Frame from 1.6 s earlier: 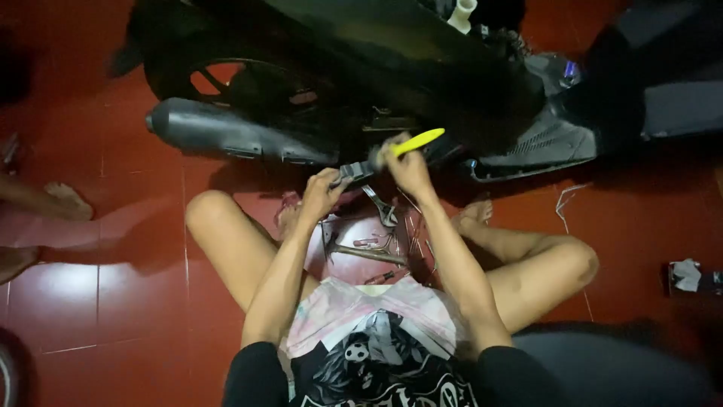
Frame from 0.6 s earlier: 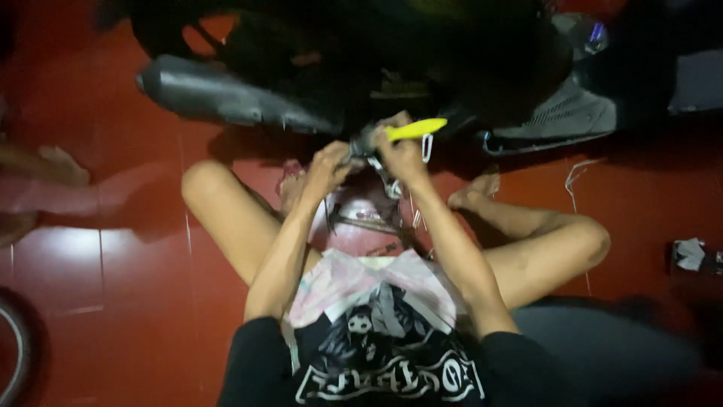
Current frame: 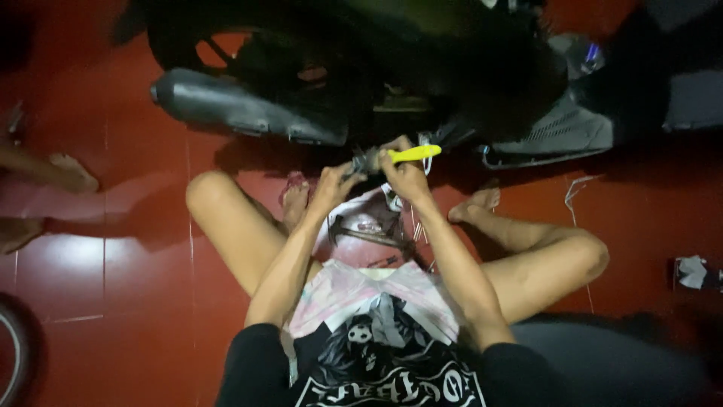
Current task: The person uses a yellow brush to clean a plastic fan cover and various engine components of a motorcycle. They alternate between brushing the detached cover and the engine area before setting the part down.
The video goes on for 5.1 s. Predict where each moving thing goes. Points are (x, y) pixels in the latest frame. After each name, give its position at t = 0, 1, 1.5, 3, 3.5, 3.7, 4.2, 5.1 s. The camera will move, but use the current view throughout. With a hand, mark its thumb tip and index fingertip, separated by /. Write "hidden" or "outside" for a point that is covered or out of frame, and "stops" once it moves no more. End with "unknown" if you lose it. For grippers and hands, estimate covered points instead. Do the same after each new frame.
yellow-handled brush: (403, 156) (352, 207) (415, 134) (420, 131) (416, 136) (401, 141) stops
left hand: (366, 176)/(363, 171) (336, 154)/(339, 154) (348, 166)/(346, 165) (356, 186)/(354, 181) (357, 182)/(349, 183) stops
right hand: (382, 156)/(385, 151) (352, 192)/(347, 188) (391, 136)/(397, 124) (400, 139)/(396, 133) (394, 141)/(391, 135) (386, 142)/(385, 135) (387, 139)/(382, 133) (385, 148)/(385, 141)

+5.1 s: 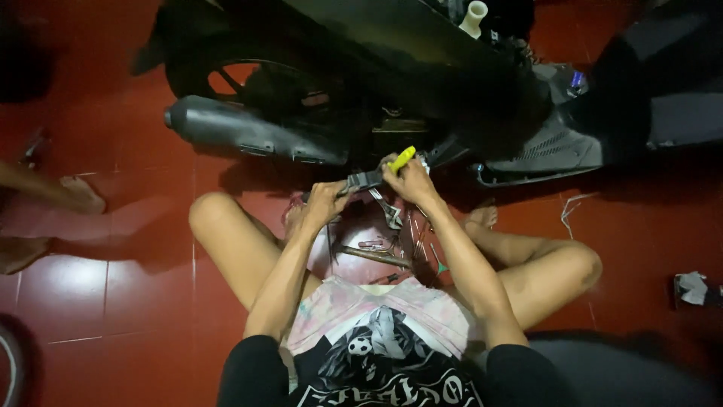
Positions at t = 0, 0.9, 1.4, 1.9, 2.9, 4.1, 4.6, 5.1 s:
yellow-handled brush: (399, 162) (390, 148) (397, 147) (408, 148) (401, 180) (411, 159) (402, 157) (409, 159)
left hand: (353, 196)/(346, 197) (354, 197)/(351, 192) (351, 194)/(344, 197) (350, 196)/(346, 193) (352, 190)/(347, 190) (355, 210)/(356, 203) (353, 219)/(356, 203) (354, 211)/(355, 202)
right hand: (382, 166)/(382, 160) (379, 157)/(381, 154) (378, 153)/(377, 146) (387, 159)/(385, 152) (381, 180)/(380, 171) (384, 167)/(387, 176) (379, 169)/(388, 175) (378, 175)/(386, 183)

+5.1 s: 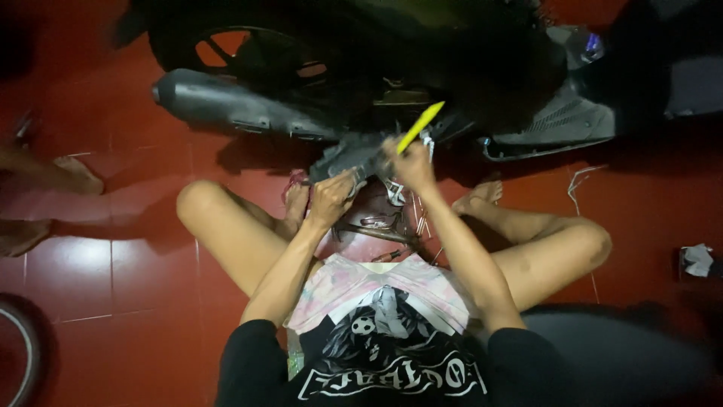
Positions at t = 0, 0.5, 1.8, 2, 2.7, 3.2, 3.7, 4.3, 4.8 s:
yellow-handled brush: (411, 135) (389, 155) (402, 150) (457, 134) (397, 164) (377, 161) (364, 189) (376, 176) (367, 176)
black plastic fan cover: (352, 157) (350, 158) (357, 153) (362, 151) (359, 168) (358, 174) (362, 167) (369, 168) (370, 163)
left hand: (355, 190)/(355, 181) (356, 192)/(359, 179) (359, 187)/(356, 183) (339, 180)/(333, 174) (322, 144)/(324, 154) (325, 147)/(327, 157) (325, 146)/(325, 156) (337, 142)/(336, 152) (331, 143)/(333, 150)
right hand: (378, 153)/(387, 160) (374, 157)/(387, 154) (380, 164)/(385, 167) (429, 133)/(424, 133) (370, 158)/(375, 153) (359, 160)/(364, 150) (347, 183)/(346, 179) (347, 183)/(351, 172) (343, 176)/(345, 168)

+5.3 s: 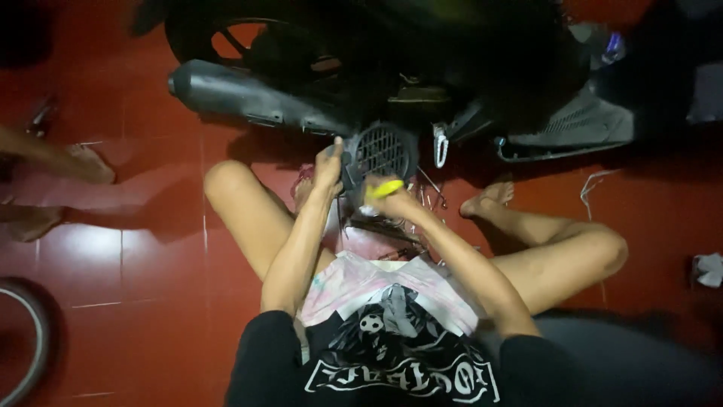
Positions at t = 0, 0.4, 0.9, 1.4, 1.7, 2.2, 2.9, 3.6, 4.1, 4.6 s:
yellow-handled brush: (383, 190) (379, 189) (387, 195) (389, 187) (390, 203) (397, 206) (374, 225) (422, 164) (400, 188) (410, 131)
black plastic fan cover: (378, 162) (379, 156) (380, 159) (379, 162) (378, 161) (388, 158) (396, 160) (382, 170) (378, 157) (378, 184)
left hand: (347, 132)/(345, 140) (344, 134)/(348, 142) (342, 136)/(348, 144) (349, 137)/(354, 144) (355, 138)/(357, 144) (362, 133)/(369, 138) (361, 130)/(368, 135) (365, 132)/(366, 140) (336, 126)/(331, 144) (354, 157)/(356, 165)
right hand: (364, 195)/(363, 182) (361, 192)/(360, 185) (367, 205)/(367, 196) (365, 182)/(367, 175) (371, 197)/(374, 190) (382, 191)/(388, 181) (363, 216)/(373, 205) (390, 160)/(398, 148) (374, 196)/(377, 186) (387, 128)/(383, 129)

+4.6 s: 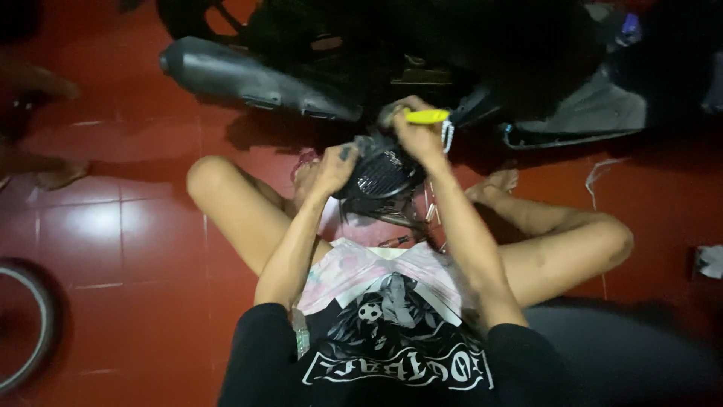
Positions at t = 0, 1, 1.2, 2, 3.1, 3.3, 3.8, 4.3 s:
yellow-handled brush: (416, 116) (391, 167) (388, 189) (407, 142) (401, 152) (407, 151) (424, 134) (417, 143)
black plastic fan cover: (382, 171) (389, 177) (387, 178) (383, 186) (375, 183) (377, 181) (392, 169) (389, 173)
left hand: (357, 143)/(359, 152) (361, 137)/(361, 159) (363, 142)/(361, 164) (369, 146)/(363, 166) (365, 144)/(364, 159) (366, 148)/(368, 155) (385, 171)/(381, 166) (388, 170)/(376, 171)
right hand: (391, 113)/(387, 114) (377, 148)/(383, 144) (373, 169)/(376, 165) (386, 146)/(388, 142) (384, 146)/(387, 141) (393, 139)/(395, 136) (405, 133)/(405, 125) (386, 137)/(388, 130)

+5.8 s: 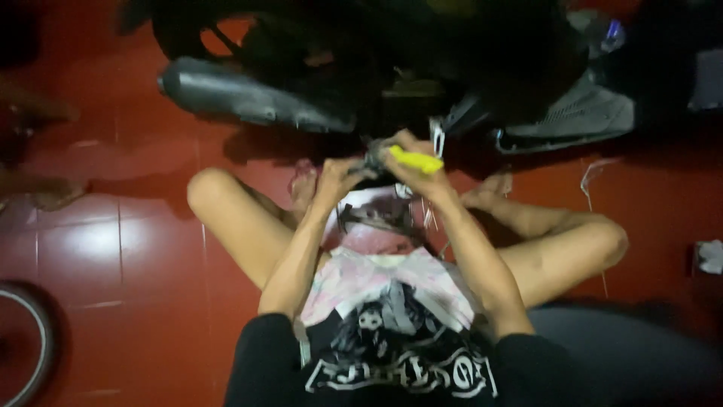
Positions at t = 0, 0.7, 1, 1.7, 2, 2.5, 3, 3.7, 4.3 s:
yellow-handled brush: (407, 159) (417, 150) (419, 150) (412, 169) (432, 126) (425, 141) (428, 150) (423, 158) (437, 166)
black plastic fan cover: (378, 171) (382, 177) (376, 174) (380, 166) (389, 176) (389, 181) (379, 169) (376, 159) (367, 165)
left hand: (375, 176)/(370, 168) (372, 183)/(370, 177) (367, 177)/(364, 173) (370, 170)/(365, 168) (375, 178)/(369, 175) (373, 177)/(367, 176) (369, 169)/(360, 175) (358, 160)/(351, 164) (334, 147)/(332, 152)
right hand: (388, 150)/(390, 143) (396, 158)/(395, 151) (396, 162)/(395, 161) (394, 175)/(393, 168) (412, 122)/(411, 120) (401, 149)/(402, 148) (400, 157)/(401, 154) (402, 164)/(406, 159) (419, 174)/(417, 167)

